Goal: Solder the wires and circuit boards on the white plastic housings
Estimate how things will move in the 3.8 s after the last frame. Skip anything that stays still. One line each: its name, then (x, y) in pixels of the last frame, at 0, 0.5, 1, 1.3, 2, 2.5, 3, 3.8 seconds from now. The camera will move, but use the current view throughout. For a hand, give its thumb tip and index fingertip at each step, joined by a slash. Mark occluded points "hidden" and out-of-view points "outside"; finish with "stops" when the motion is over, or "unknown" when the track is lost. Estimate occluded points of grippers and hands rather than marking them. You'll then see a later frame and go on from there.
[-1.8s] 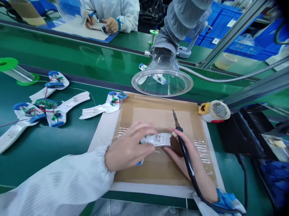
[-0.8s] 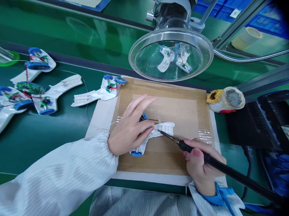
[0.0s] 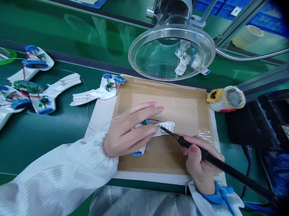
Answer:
black soldering iron: (196, 150) (181, 137) (179, 134) (179, 137) (198, 155) (201, 154) (183, 141) (203, 149)
thin solder wire: (98, 130) (81, 109) (85, 126) stops
white plastic housing with circuit board: (151, 131) (147, 128) (145, 126) (148, 131) stops
left hand: (151, 123)/(151, 124) (145, 105)/(150, 106) (148, 108)/(157, 110) (155, 123)/(157, 128) (150, 126)/(151, 132) (151, 126)/(152, 132) (150, 126)/(151, 132) (152, 124)/(153, 130)
right hand: (187, 145)/(181, 140) (168, 131)/(166, 119) (167, 133)/(166, 122) (167, 137)/(164, 126) (192, 151)/(184, 145) (198, 150)/(188, 143) (169, 135)/(167, 125) (193, 143)/(186, 135)

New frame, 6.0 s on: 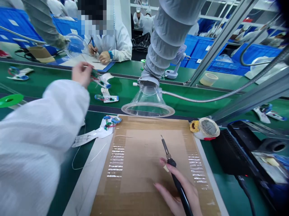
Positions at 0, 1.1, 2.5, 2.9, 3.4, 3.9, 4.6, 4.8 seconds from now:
black soldering iron: (175, 174) (192, 182) (190, 196) (189, 195) (189, 192) (192, 193) (172, 176) (173, 177)
thin solder wire: (81, 167) (99, 162) (99, 162) (100, 162) (100, 161) (90, 129) (86, 161) (86, 161)
white plastic housing with circuit board: (102, 79) (144, 171) (144, 170) (144, 170) (144, 170) (142, 169) (140, 173) (141, 174)
left hand: (96, 59)/(93, 61) (146, 165)/(149, 168) (146, 161)/(147, 165) (146, 161)/(147, 166) (147, 157)/(147, 161) (130, 127)/(133, 127) (149, 147)/(151, 149) (150, 158)/(154, 161)
right hand: (160, 180)/(163, 165) (177, 174)/(175, 163) (180, 187)/(175, 184) (180, 189)/(173, 184) (178, 184)/(172, 180) (186, 192)/(177, 180) (163, 170)/(157, 159) (164, 171)/(159, 160)

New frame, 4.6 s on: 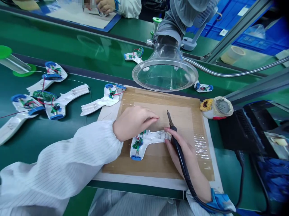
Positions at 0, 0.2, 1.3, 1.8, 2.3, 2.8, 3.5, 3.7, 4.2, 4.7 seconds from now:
black soldering iron: (177, 144) (177, 145) (201, 154) (180, 145) (189, 149) (197, 160) (184, 152) (176, 151) (180, 151) (189, 150)
white plastic housing with circuit board: (147, 139) (148, 139) (152, 138) (152, 138) (154, 139) (154, 139) (140, 149) (81, 102) (83, 45) (83, 45)
white plastic housing with circuit board: (104, 101) (104, 101) (104, 101) (104, 101) (104, 101) (104, 101) (104, 101) (104, 101) (84, 84) (151, 152)
left hand: (155, 118)/(157, 121) (158, 127)/(162, 130) (154, 134)/(154, 138) (153, 134)/(153, 138) (153, 133)/(154, 139) (153, 134)/(154, 139) (146, 139)/(145, 135) (91, 84)/(90, 91) (93, 92)/(87, 86) (148, 120)/(148, 123)
right hand: (167, 139)/(164, 129) (168, 140)/(165, 130) (200, 155)/(190, 142) (167, 142)/(167, 130) (177, 144)/(176, 134) (189, 153)/(179, 150) (161, 155)/(173, 139) (156, 156)/(164, 139) (161, 155)/(169, 140) (168, 157)/(177, 138)

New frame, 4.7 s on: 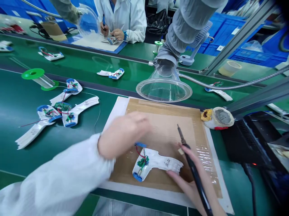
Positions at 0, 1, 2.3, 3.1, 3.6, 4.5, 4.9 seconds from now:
black soldering iron: (191, 161) (201, 175) (198, 173) (200, 168) (196, 172) (199, 174) (197, 172)
thin solder wire: (96, 126) (108, 117) (107, 117) (105, 127) stops
white plastic housing with circuit board: (153, 161) (150, 151) (150, 151) (150, 148) (150, 149) (155, 146) (155, 146)
left hand: (150, 129)/(150, 132) (155, 145)/(156, 149) (155, 140)/(156, 144) (127, 147)/(137, 151) (140, 143)/(145, 145) (155, 142)/(156, 147) (155, 141)/(157, 147)
right hand: (170, 168)/(178, 148) (198, 170)/(188, 165) (190, 166)/(182, 164) (199, 174)/(187, 158) (187, 168)/(180, 159) (194, 168)/(185, 163) (191, 166)/(184, 163)

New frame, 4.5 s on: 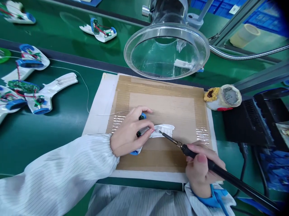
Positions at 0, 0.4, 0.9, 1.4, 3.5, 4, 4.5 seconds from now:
black soldering iron: (201, 159) (199, 157) (183, 140) (182, 140) (206, 139) (208, 141) (210, 143)
white plastic housing with circuit board: (151, 132) (152, 132) (151, 132) (152, 132) (95, 34) hidden hidden
white plastic housing with circuit board: (99, 32) (99, 32) (99, 32) (99, 32) (99, 32) (110, 80) (119, 126)
left hand: (151, 127)/(152, 132) (152, 126)/(153, 132) (151, 127)/(152, 132) (151, 128)/(150, 133) (97, 32)/(93, 57) unknown
right hand: (195, 153)/(185, 148) (192, 151)/(183, 148) (168, 135)/(169, 125) (168, 135)/(168, 124) (179, 142)/(201, 131) unknown

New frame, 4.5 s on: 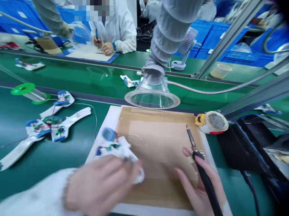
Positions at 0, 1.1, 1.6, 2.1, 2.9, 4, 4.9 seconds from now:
black soldering iron: (203, 171) (185, 170) (185, 164) (189, 165) hidden (197, 186) (203, 176)
thin solder wire: (96, 133) (96, 133) (96, 133) (96, 133) (101, 139) (103, 138) (99, 134)
white plastic housing with circuit board: (120, 153) (150, 166) (150, 162) (152, 161) (147, 161) (148, 160) (148, 159)
left hand: (130, 172)/(143, 166) (137, 126)/(134, 131) unknown
right hand: (177, 168)/(193, 157) (168, 170)/(171, 154) (169, 167)/(174, 151) (168, 167)/(177, 147) unknown

